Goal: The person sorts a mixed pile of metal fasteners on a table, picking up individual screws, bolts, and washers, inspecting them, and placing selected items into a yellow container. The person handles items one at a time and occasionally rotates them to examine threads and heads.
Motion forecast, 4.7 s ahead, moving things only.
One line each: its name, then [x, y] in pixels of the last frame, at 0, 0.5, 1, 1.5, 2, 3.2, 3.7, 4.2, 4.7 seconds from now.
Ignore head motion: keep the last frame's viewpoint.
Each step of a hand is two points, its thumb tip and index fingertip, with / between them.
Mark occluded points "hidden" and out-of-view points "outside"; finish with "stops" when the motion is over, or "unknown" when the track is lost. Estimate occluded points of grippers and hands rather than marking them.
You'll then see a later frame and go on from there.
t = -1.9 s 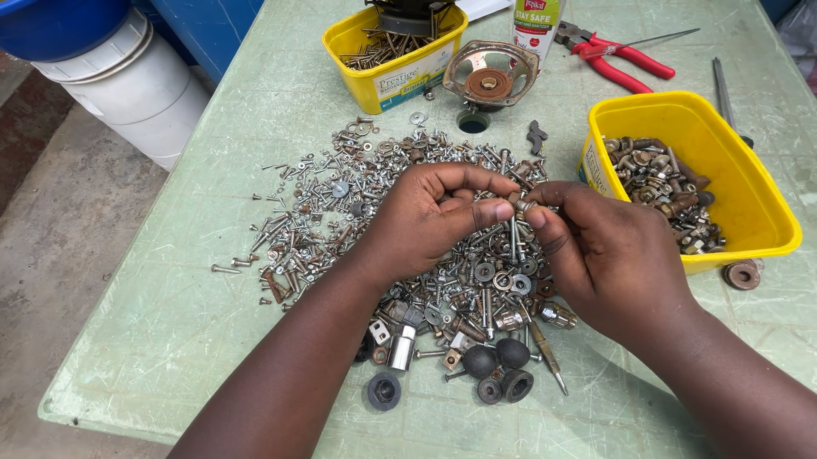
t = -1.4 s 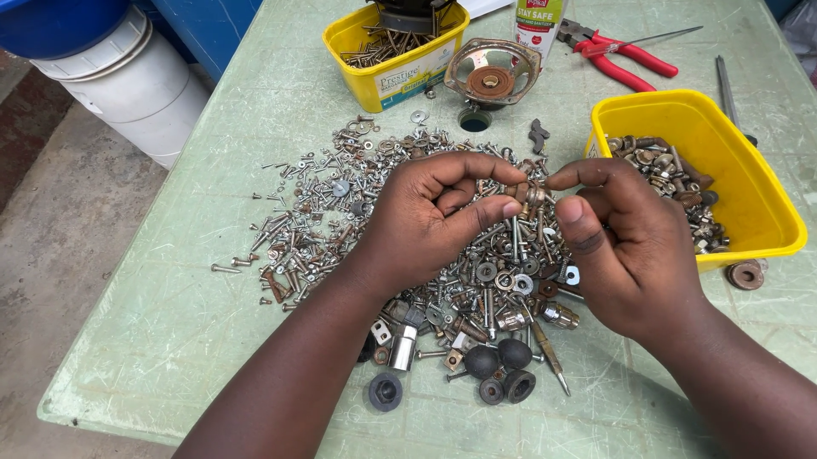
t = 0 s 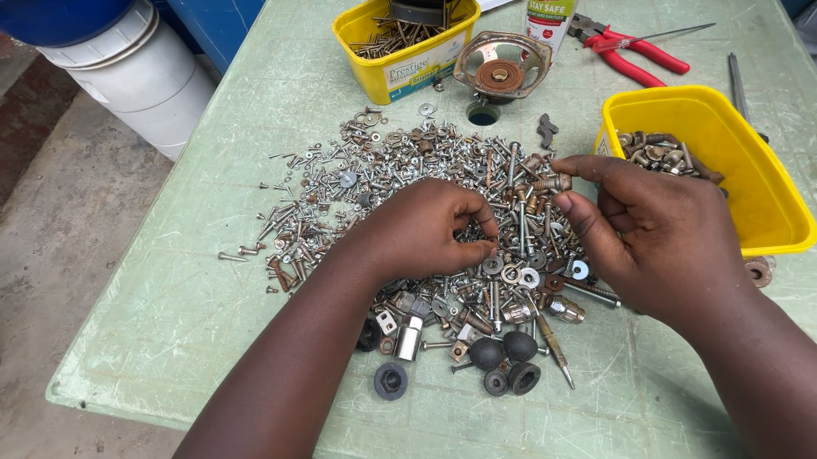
rusty bolt with washer: [553, 185] [555, 196] [588, 174] [639, 233] [625, 225] [604, 178] [606, 168] [608, 162] [601, 160]
left hand: [491, 255]/[491, 241] [505, 257]/[516, 249] [534, 286]/[554, 276] [516, 250]/[517, 237] [491, 235]/[493, 227] [486, 284]/[491, 269] [579, 241]/[567, 241] [570, 206]/[569, 213] [491, 210]/[486, 212]
right hand: [566, 202]/[561, 167] [567, 212]/[554, 186] [596, 191]/[580, 157] [662, 247]/[629, 226] [643, 237]/[616, 229] [603, 195]/[610, 174] [599, 182]/[608, 169] [606, 178]/[611, 164] [612, 169]/[604, 153]

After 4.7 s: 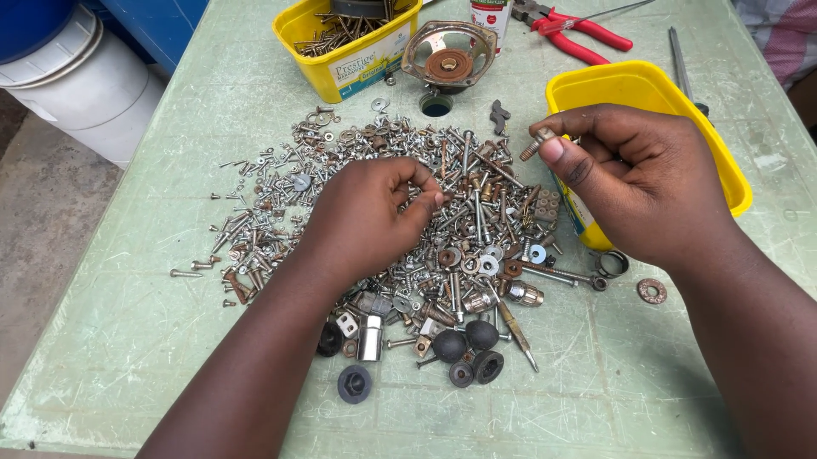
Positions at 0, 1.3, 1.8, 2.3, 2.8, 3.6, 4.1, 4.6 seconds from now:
rusty bolt with washer: [537, 142] [542, 143] [537, 147] [533, 155] [477, 222] [465, 231] [470, 239] [481, 258]
rusty brown washer: hidden hidden [459, 213] [451, 226] [441, 212] [443, 257] [436, 249] [436, 249]
left hand: [440, 199]/[436, 202] [452, 237]/[450, 233] [453, 215]/[458, 217] [441, 225]/[443, 229] [435, 212]/[438, 219] [440, 253]/[446, 256] [407, 299]/[416, 287] [386, 301]/[425, 276]
right hand: [547, 149]/[540, 135] [551, 140]/[541, 156] [546, 145]/[546, 172] [540, 154]/[534, 151] [478, 239]/[468, 213] [469, 246]/[465, 238] [476, 255]/[469, 238] [485, 271]/[476, 247]

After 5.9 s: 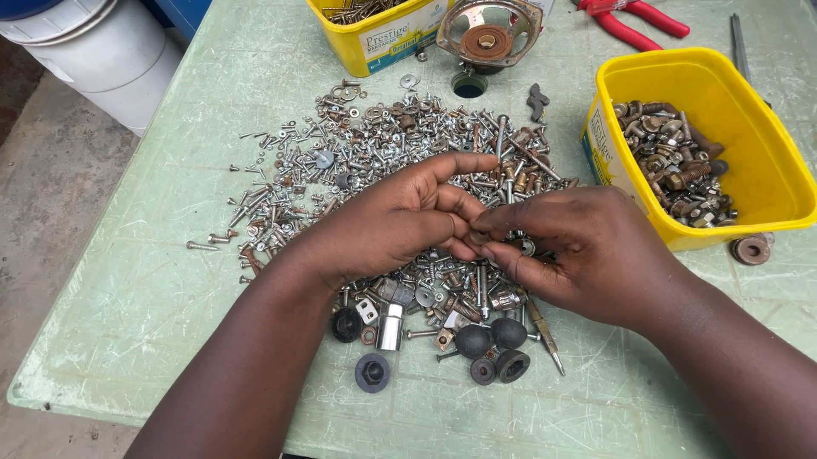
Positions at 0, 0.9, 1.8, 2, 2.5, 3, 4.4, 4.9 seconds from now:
rusty bolt with washer: [480, 238] hidden [475, 173] [481, 161] [508, 164] [507, 178] [508, 179] [509, 190]
left hand: [462, 230]/[501, 167] [450, 298]/[445, 298] [468, 180]/[490, 186] [464, 166]/[470, 170] [492, 177]/[495, 160] [499, 200]/[499, 173] [484, 182]/[496, 157] [488, 192]/[504, 166]
right hand: [488, 253]/[477, 231] [473, 284]/[458, 276] [477, 240]/[476, 208] [508, 207]/[497, 173] [540, 182]/[527, 149] [542, 175]/[527, 211] [524, 198]/[527, 182] [508, 215]/[531, 187]

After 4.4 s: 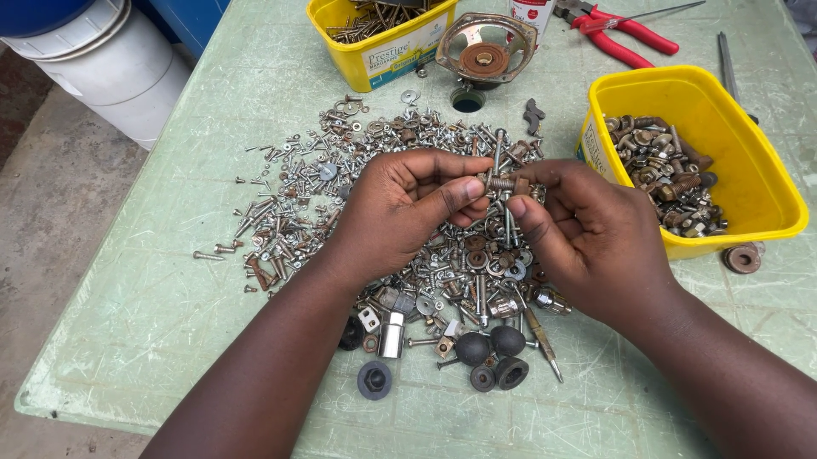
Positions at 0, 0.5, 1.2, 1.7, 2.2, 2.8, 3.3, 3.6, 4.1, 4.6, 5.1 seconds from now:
rusty bolt with washer: [502, 185] [504, 196] [518, 200] [529, 203] [526, 196] [520, 209] [512, 205] [482, 176] [499, 223] stops
left hand: [479, 188]/[491, 165] [483, 198]/[498, 172] [492, 210]/[517, 186] [497, 202]/[515, 181] [493, 195]/[516, 175] [481, 185]/[488, 192] [491, 215]/[495, 191] [463, 188]/[459, 171] [489, 232]/[501, 211] [491, 229]/[492, 210] [493, 227]/[498, 208]
right hand: [517, 203]/[520, 188] [502, 220]/[524, 192] [509, 210]/[490, 207] [511, 215]/[505, 196] [506, 208]/[514, 191] [501, 226]/[517, 200] [503, 231]/[513, 199] [495, 273]/[484, 255] [499, 233]/[506, 258] [507, 218]/[516, 248] [516, 221]/[495, 224]

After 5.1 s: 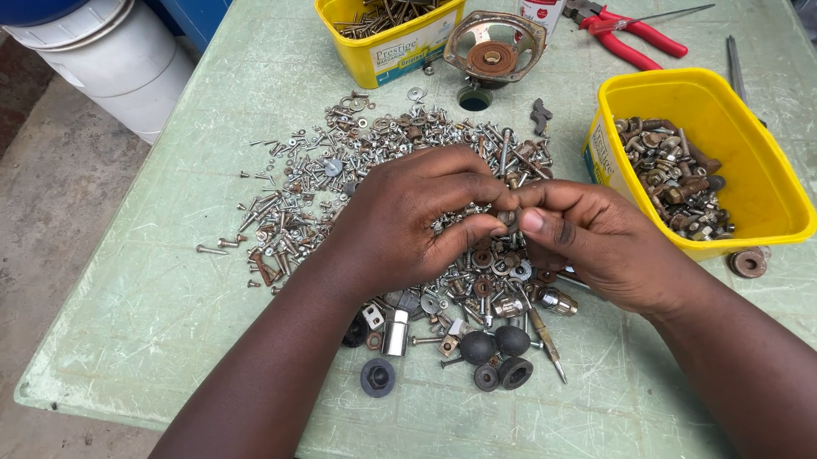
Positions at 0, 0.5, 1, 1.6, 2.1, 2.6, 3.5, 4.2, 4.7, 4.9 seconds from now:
rusty bolt with washer: [509, 219] [509, 203] [517, 185] [508, 206] [512, 206] [492, 211] [475, 189] [506, 202] stops
left hand: [504, 224]/[509, 205] [499, 209]/[507, 191] [497, 208]/[515, 164] [502, 225]/[513, 183] [504, 225]/[518, 185] [483, 226]/[485, 216] [476, 203]/[489, 176] [483, 207]/[502, 195] [488, 214]/[507, 203] [485, 208]/[503, 197]
right hand: [525, 219]/[503, 222] [521, 217]/[499, 194] [535, 200]/[536, 204] [525, 216]/[549, 237] [531, 205]/[550, 257] [512, 222]/[506, 227] [481, 294]/[478, 271] [553, 183]/[527, 179] [561, 182]/[556, 238] [560, 190]/[515, 175]

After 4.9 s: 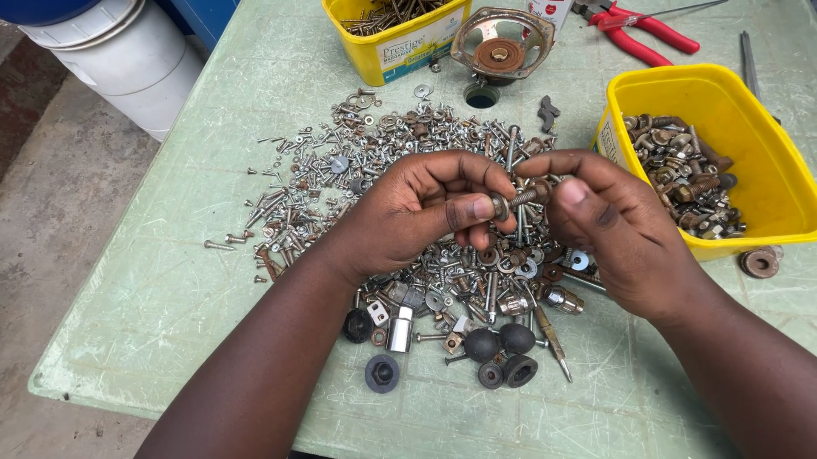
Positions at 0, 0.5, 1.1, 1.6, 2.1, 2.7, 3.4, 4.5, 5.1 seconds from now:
rusty bolt with washer: [514, 201] [511, 206] [508, 205] [510, 210] [505, 227] [501, 219] [505, 221] [504, 223] [511, 231]
rusty flanged nut: [541, 191] [534, 198] [531, 197] [534, 207] [530, 229] [526, 220] [532, 218] [529, 218] [533, 229]
left hand: [490, 205]/[509, 194] [483, 207]/[502, 197] [482, 206]/[502, 196] [481, 210]/[503, 200] [478, 222]/[503, 214] [473, 216]/[498, 204] [473, 219]/[496, 210] [478, 221]/[499, 214] [484, 229]/[508, 220]
right hand: [566, 187]/[521, 172] [546, 207]/[522, 225] [527, 216]/[531, 201] [546, 227]/[546, 229] [547, 213]/[539, 256] [521, 244]/[529, 221] [521, 259]/[522, 214] [525, 241]/[527, 212] [562, 196]/[550, 266]

